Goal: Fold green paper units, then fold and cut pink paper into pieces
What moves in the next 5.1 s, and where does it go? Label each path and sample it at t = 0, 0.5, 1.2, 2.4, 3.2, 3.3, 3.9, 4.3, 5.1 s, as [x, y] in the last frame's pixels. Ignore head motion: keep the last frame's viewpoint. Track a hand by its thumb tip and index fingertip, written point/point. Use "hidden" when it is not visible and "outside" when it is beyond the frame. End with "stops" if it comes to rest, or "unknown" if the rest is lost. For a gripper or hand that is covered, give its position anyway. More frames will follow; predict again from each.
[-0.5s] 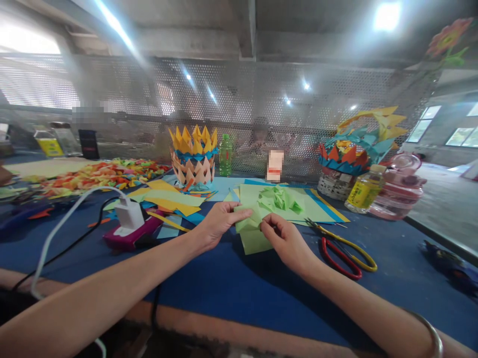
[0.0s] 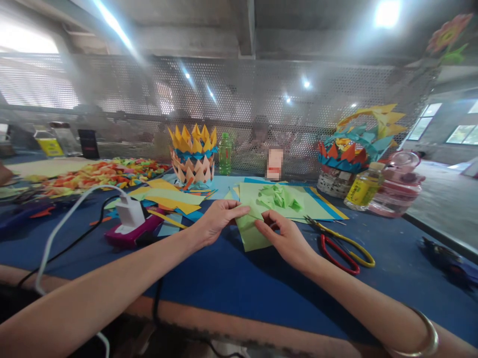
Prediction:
light green folded paper unit: [249, 217] [253, 221] [254, 224] [249, 234] [250, 234] [250, 234] [249, 234] [248, 235] [247, 230]
left hand: [256, 209]/[250, 215] [259, 218]/[255, 223] [260, 221]/[251, 229] [247, 222]/[249, 225] [248, 222]/[251, 227] [248, 222]/[251, 228] [247, 222]/[251, 224] [247, 222]/[251, 227] [249, 220]/[251, 223]
right hand: [256, 222]/[261, 229] [261, 219]/[267, 234] [264, 218]/[268, 231] [286, 172]/[275, 162] [286, 171]/[275, 158] [287, 169]/[277, 154] [289, 172]/[280, 161] [286, 174]/[277, 159] [283, 182]/[276, 177]

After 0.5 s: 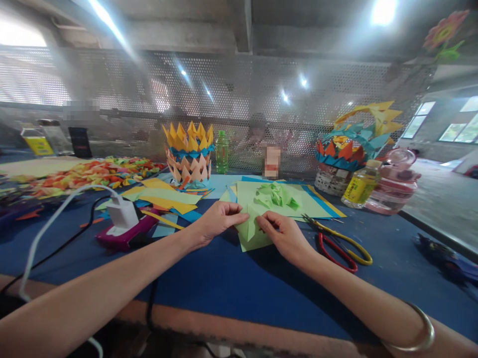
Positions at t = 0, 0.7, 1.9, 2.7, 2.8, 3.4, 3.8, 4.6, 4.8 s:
light green folded paper unit: [250, 221] [251, 223] [247, 234] [247, 234] [247, 234] [246, 234] [245, 235] [245, 230] [246, 230]
left hand: [256, 218]/[252, 222] [257, 220]/[249, 228] [244, 221]/[247, 224] [246, 222]/[248, 226] [246, 222]/[248, 227] [245, 221]/[248, 223] [244, 222]/[248, 226] [246, 220]/[248, 222] [248, 218]/[249, 221]
right hand: [258, 218]/[265, 233] [261, 217]/[265, 231] [283, 170]/[273, 161] [284, 169]/[272, 156] [284, 167]/[275, 152] [287, 170]/[278, 160] [284, 172]/[275, 157] [281, 181]/[273, 176] [260, 212]/[256, 211]

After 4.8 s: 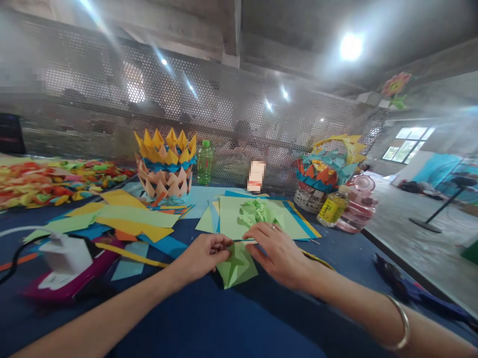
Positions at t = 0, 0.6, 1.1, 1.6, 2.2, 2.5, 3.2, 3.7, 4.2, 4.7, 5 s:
light green folded paper unit: [232, 265] [235, 272] [239, 276] [238, 274] [239, 272] [240, 272] [240, 272] [241, 274] [243, 273] [242, 268] [239, 273]
left hand: [235, 253]/[235, 251] [236, 258]/[237, 253] [230, 285]/[237, 293] [227, 295]/[237, 294] [228, 295]/[240, 292] [228, 295]/[235, 296] [230, 299]/[233, 302] [230, 297]/[229, 307] [228, 297]/[232, 298] [226, 282]/[238, 269] [228, 292]/[237, 290]
right hand: [248, 246]/[243, 242] [246, 277]/[247, 281] [249, 279]/[246, 284] [249, 277]/[243, 282] [253, 279]/[242, 290] [253, 279]/[242, 290] [254, 285]/[248, 295] [258, 284]/[253, 294] [263, 267]/[247, 269] [256, 273]/[253, 279] [252, 279]/[250, 285]

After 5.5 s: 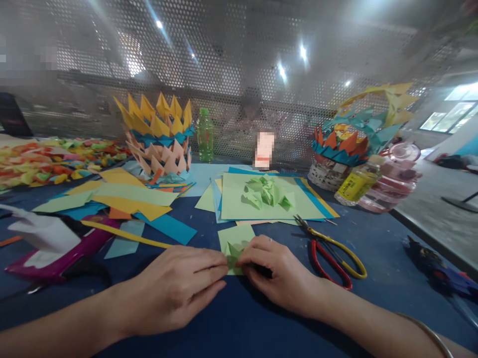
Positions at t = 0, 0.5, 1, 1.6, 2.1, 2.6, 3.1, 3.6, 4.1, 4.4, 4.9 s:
left hand: [221, 282]/[235, 276] [218, 281]/[232, 278] [221, 288]/[236, 278] [229, 298]/[228, 289] [229, 299]/[234, 285] [227, 292]/[228, 287] [229, 291]/[240, 273] [229, 292]/[238, 277] stops
right hand: [249, 266]/[237, 271] [253, 266]/[242, 276] [258, 271]/[246, 283] [251, 273]/[248, 280] [249, 277]/[244, 282] [266, 249]/[242, 250] [258, 262]/[255, 267] [254, 264]/[243, 269] [258, 265]/[247, 276] [259, 265]/[250, 276] [263, 265]/[253, 280]

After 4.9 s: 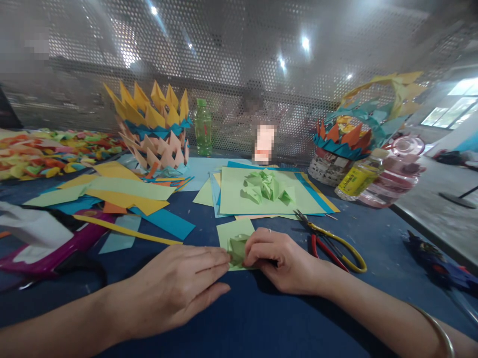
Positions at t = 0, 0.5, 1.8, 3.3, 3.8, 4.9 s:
left hand: [226, 286]/[235, 273] [226, 287]/[236, 274] [229, 283]/[231, 277] [228, 278]/[237, 266] [227, 276]/[240, 259] [227, 277]/[233, 266]
right hand: [262, 260]/[251, 275] [260, 260]/[251, 275] [262, 256]/[248, 260] [255, 252]/[238, 259] [258, 256]/[243, 265] [259, 261]/[253, 272]

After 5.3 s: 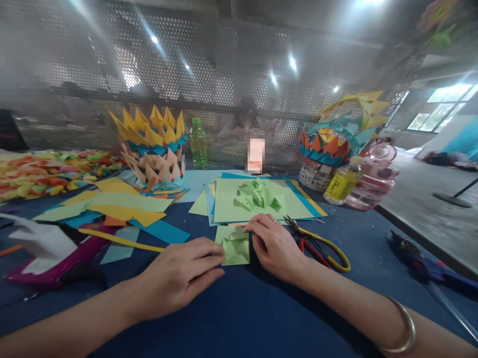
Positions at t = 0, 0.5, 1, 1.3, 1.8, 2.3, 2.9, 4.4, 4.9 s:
light green folded paper unit: [235, 248] [229, 249] [222, 229] [220, 221] [223, 216] [226, 216] [226, 222] stops
left hand: [216, 267]/[226, 263] [228, 247]/[225, 237] [223, 231]/[217, 228] [219, 218]/[216, 217] [216, 214]/[217, 215] [217, 213]/[218, 214] [226, 226]/[221, 224] [228, 232]/[231, 218] [227, 228]/[230, 214]
right hand: [258, 236]/[244, 232] [246, 249]/[237, 239] [226, 237]/[233, 244] [229, 223]/[236, 230] [229, 219]/[233, 219] [231, 214]/[229, 220] [230, 216]/[234, 223] [229, 221]/[237, 227] [226, 222]/[236, 233]

